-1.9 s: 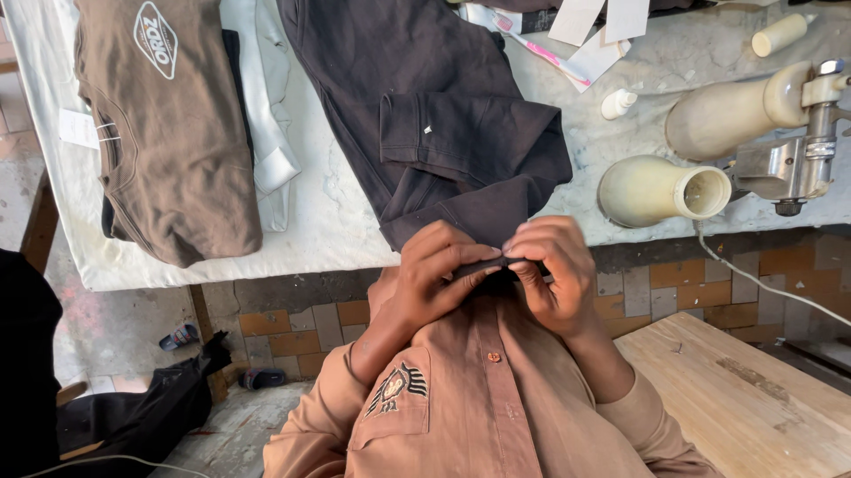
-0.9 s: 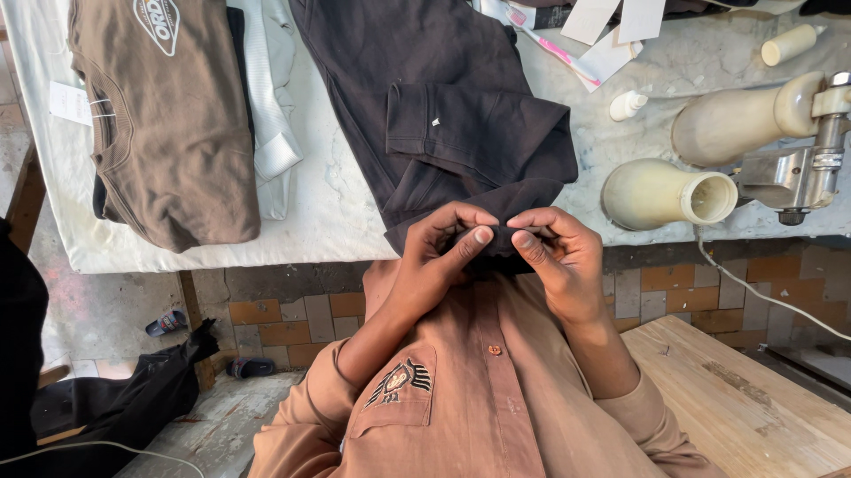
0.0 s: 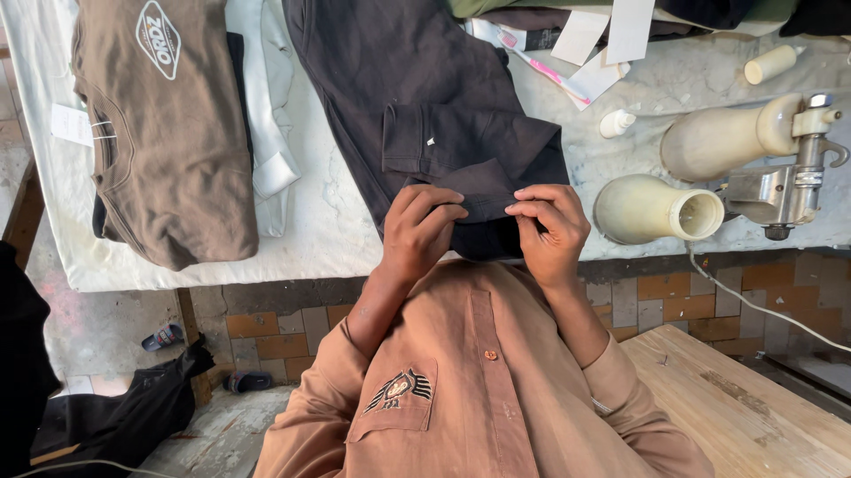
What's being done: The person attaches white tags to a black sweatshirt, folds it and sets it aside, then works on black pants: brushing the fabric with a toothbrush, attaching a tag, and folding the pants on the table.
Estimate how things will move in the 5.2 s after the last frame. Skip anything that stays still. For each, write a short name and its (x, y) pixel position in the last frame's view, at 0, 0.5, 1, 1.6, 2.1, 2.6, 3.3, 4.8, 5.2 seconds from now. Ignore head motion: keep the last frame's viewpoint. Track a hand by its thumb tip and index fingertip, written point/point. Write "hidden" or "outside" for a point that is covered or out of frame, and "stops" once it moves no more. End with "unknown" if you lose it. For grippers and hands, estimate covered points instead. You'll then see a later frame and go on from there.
black sweatpants: (428, 113) (429, 103) (425, 90) (415, 83) stops
small white dropper bottle: (616, 123) (616, 123) (616, 123) (616, 123) (559, 168) (512, 211) (509, 213) (577, 145) (602, 140)
left hand: (449, 213)/(458, 211) (447, 196)/(450, 201) (467, 195)/(482, 204) (469, 185)/(458, 172) (464, 191)/(449, 179) (477, 209)/(463, 190) (483, 214)/(471, 194) (486, 209)/(470, 187) (479, 206)/(461, 180)
right hand: (517, 207)/(514, 208) (517, 197)/(516, 201) (511, 201)/(511, 202) (589, 120)/(634, 118) (548, 180)/(561, 154) (507, 218)/(514, 199) (506, 218)/(512, 197) (563, 160)/(581, 145) (595, 139)/(627, 126)

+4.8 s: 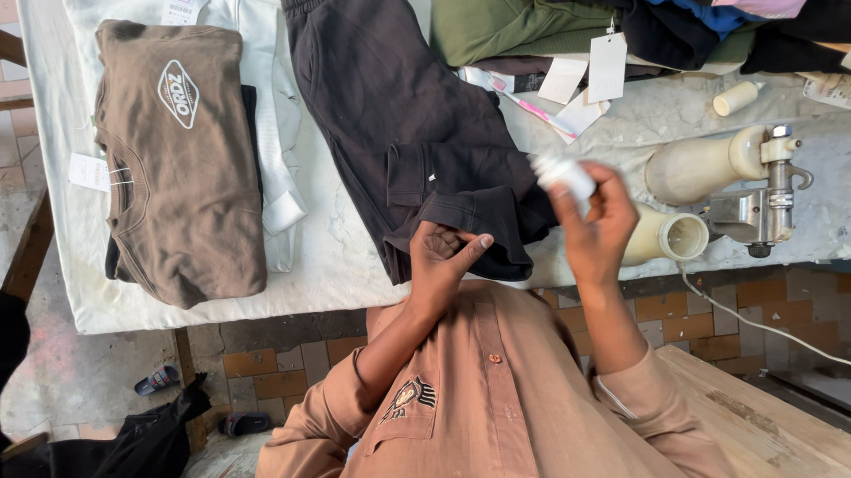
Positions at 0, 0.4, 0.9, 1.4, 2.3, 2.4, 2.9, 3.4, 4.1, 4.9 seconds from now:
black sweatpants: (415, 133) (414, 132) (415, 123) (400, 119) (415, 120) (418, 123) stops
small white dropper bottle: (566, 178) (588, 171) stops
pink and white toothbrush: (535, 110) (535, 110) (529, 103) (503, 193) (511, 223) (500, 225) (502, 223) (505, 230) (482, 257) (615, 135)
left hand: (485, 239)/(470, 219) (479, 237)/(461, 213) (476, 232)/(459, 206) (467, 231)/(448, 197) (430, 200)/(438, 196) (429, 203)/(439, 198) (429, 201)/(443, 202) (428, 202)/(441, 202) (428, 208)/(440, 205) (457, 233)/(450, 198)
right hand: (555, 192)/(570, 178) (582, 170)/(611, 158) (534, 131)/(538, 110) (521, 204)/(503, 176) (524, 243)/(498, 219) (523, 244)/(495, 221) (515, 245)/(491, 220) (519, 247)/(496, 224) (513, 262)/(489, 236) (526, 215)/(550, 167)

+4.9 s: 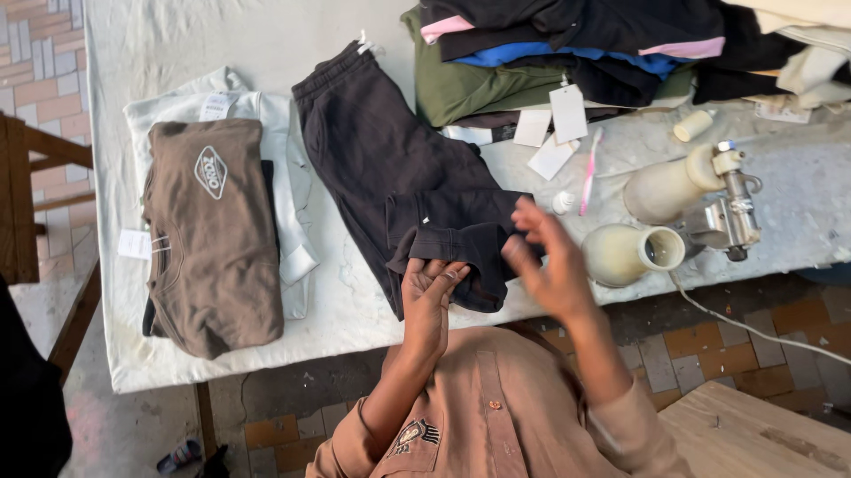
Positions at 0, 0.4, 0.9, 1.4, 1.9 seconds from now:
left hand: (453, 270)/(444, 240) (437, 315)/(423, 280) (414, 284)/(418, 238) (402, 251)/(412, 224) (416, 251)/(418, 238)
right hand: (513, 247)/(526, 202) (562, 298)/(546, 286) (547, 370)/(539, 359) (425, 216)/(422, 206) (460, 234)/(467, 220)

